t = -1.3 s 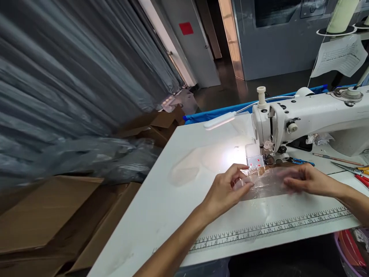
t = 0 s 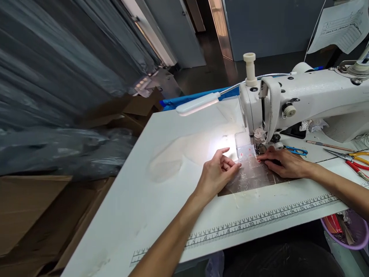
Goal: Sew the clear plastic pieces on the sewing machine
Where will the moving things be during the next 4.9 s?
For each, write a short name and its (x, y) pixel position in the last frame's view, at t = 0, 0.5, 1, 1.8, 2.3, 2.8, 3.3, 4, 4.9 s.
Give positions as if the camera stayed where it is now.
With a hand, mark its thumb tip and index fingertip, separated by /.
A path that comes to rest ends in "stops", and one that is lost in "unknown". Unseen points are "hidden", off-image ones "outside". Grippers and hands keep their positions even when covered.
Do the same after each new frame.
translucent plastic piece: (249, 167) (248, 167) (249, 167) (252, 164) (252, 163) (252, 163) (251, 161) (249, 153) (249, 151)
left hand: (240, 163)/(232, 149) (243, 157)/(231, 149) (242, 160)/(231, 150) (255, 160)/(254, 152) (254, 161)/(255, 152) (255, 163)/(257, 153) (256, 163)/(256, 153) (255, 169)/(257, 163) (255, 163)/(256, 160)
right hand: (265, 163)/(254, 160) (267, 165)/(256, 163) (270, 170)/(259, 172) (266, 167)/(256, 165) (266, 168)/(255, 164) (267, 168)/(255, 165) (266, 167)/(257, 165) (266, 167)/(257, 163) (275, 152)/(266, 155)

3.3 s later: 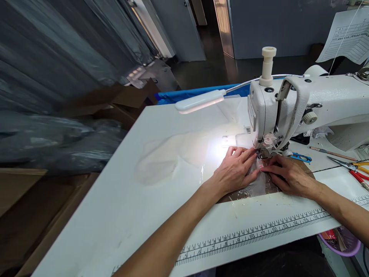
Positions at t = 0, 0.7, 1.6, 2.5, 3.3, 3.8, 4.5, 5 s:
translucent plastic piece: (254, 166) (251, 159) (250, 154) (248, 154) (248, 154) (248, 152) (244, 149) (240, 144)
left hand: (259, 168)/(259, 157) (258, 175)/(259, 168) (259, 169)/(259, 165) (258, 171)/(259, 173) (262, 180)/(264, 180) (258, 183)/(260, 177) (257, 177)/(259, 164) (257, 174)/(255, 162)
right hand: (270, 174)/(260, 170) (270, 173)/(259, 168) (280, 158)/(270, 160) (271, 164)/(259, 160) (270, 169)/(257, 166) (268, 167)/(259, 164) (267, 167)/(259, 161) (276, 155)/(278, 163)

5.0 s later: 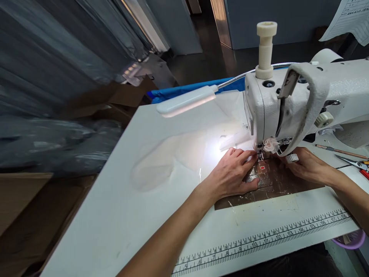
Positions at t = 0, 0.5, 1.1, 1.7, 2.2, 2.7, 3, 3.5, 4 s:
translucent plastic piece: (240, 143) (240, 142) (241, 130) (220, 92) (220, 92) (220, 92) (220, 92) (220, 92) hidden
left hand: (259, 177)/(257, 163) (259, 172)/(257, 158) (240, 114)/(236, 125) (208, 249)/(222, 205) (222, 224)/(227, 213) (219, 228)/(222, 217) (216, 227)/(222, 217) (212, 236)/(222, 217) (169, 202)/(173, 184)
right hand: (279, 156)/(282, 165) (279, 158)/(281, 161) (279, 154)/(281, 164) (284, 176)/(273, 163) (293, 192)/(278, 174) (294, 193)/(280, 174) (291, 194)/(276, 175) (291, 192)/(278, 177) (272, 154)/(272, 154)

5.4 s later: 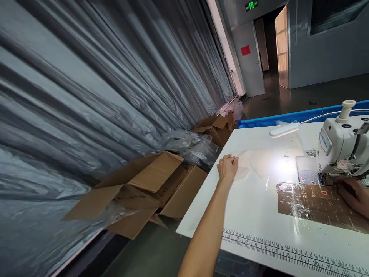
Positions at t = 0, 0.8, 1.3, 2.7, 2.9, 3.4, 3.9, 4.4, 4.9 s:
translucent plastic piece: (241, 166) (305, 202) (349, 262) (320, 194) (346, 232) (321, 190) (323, 189) (312, 192) (312, 192)
left hand: (235, 158)/(236, 158) (313, 219)/(322, 217) (330, 224)/(338, 224) (311, 176)/(299, 181) (325, 208)/(308, 208) (305, 164)/(305, 167) (307, 165)/(307, 167) (305, 202)/(302, 184) (305, 190)/(296, 170)
right hand: (339, 183)/(333, 184) (322, 197)/(319, 213) (352, 253)/(343, 251) (330, 198)/(330, 192) outside/(359, 230) (345, 188)/(340, 189) (345, 198)/(342, 195) (331, 194)/(320, 189) (334, 192)/(321, 183)

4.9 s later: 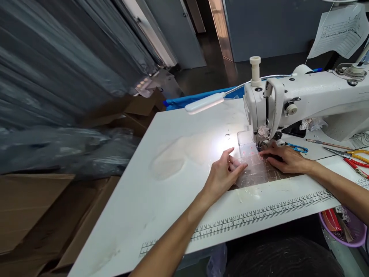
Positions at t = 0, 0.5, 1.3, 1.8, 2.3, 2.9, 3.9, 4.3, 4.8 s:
translucent plastic piece: (250, 164) (248, 163) (250, 165) (255, 161) (255, 161) (254, 161) (253, 154) stops
left hand: (244, 165)/(236, 148) (241, 163)/(235, 151) (242, 162)/(236, 151) (256, 159)/(255, 159) (256, 155)/(254, 148) (255, 159)/(256, 150) (257, 159)/(255, 162) (257, 169)/(258, 163) (257, 162)/(257, 157)
right hand: (267, 158)/(258, 154) (266, 165)/(256, 160) (271, 171)/(260, 173) (271, 171)/(260, 172) (267, 166)/(257, 163) (267, 166)/(257, 164) (268, 165)/(258, 163) (267, 165)/(257, 162) (266, 161)/(257, 158)

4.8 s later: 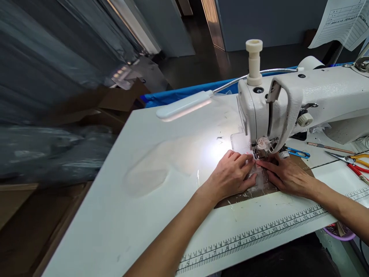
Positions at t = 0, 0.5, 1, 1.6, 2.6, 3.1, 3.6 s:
translucent plastic piece: (250, 159) (250, 159) (248, 158) (247, 157) (244, 153) (243, 149) (241, 145)
left hand: (256, 172)/(255, 165) (255, 165)/(253, 158) (256, 179)/(259, 178) (257, 175)/(257, 178) (254, 182)/(259, 174) (253, 178)/(255, 165) (255, 173)/(253, 161)
right hand: (266, 171)/(255, 165) (267, 171)/(256, 166) (276, 155)/(266, 156) (270, 163)/(258, 162) (265, 167)/(256, 160) (265, 168)/(256, 162) (271, 154)/(270, 161)

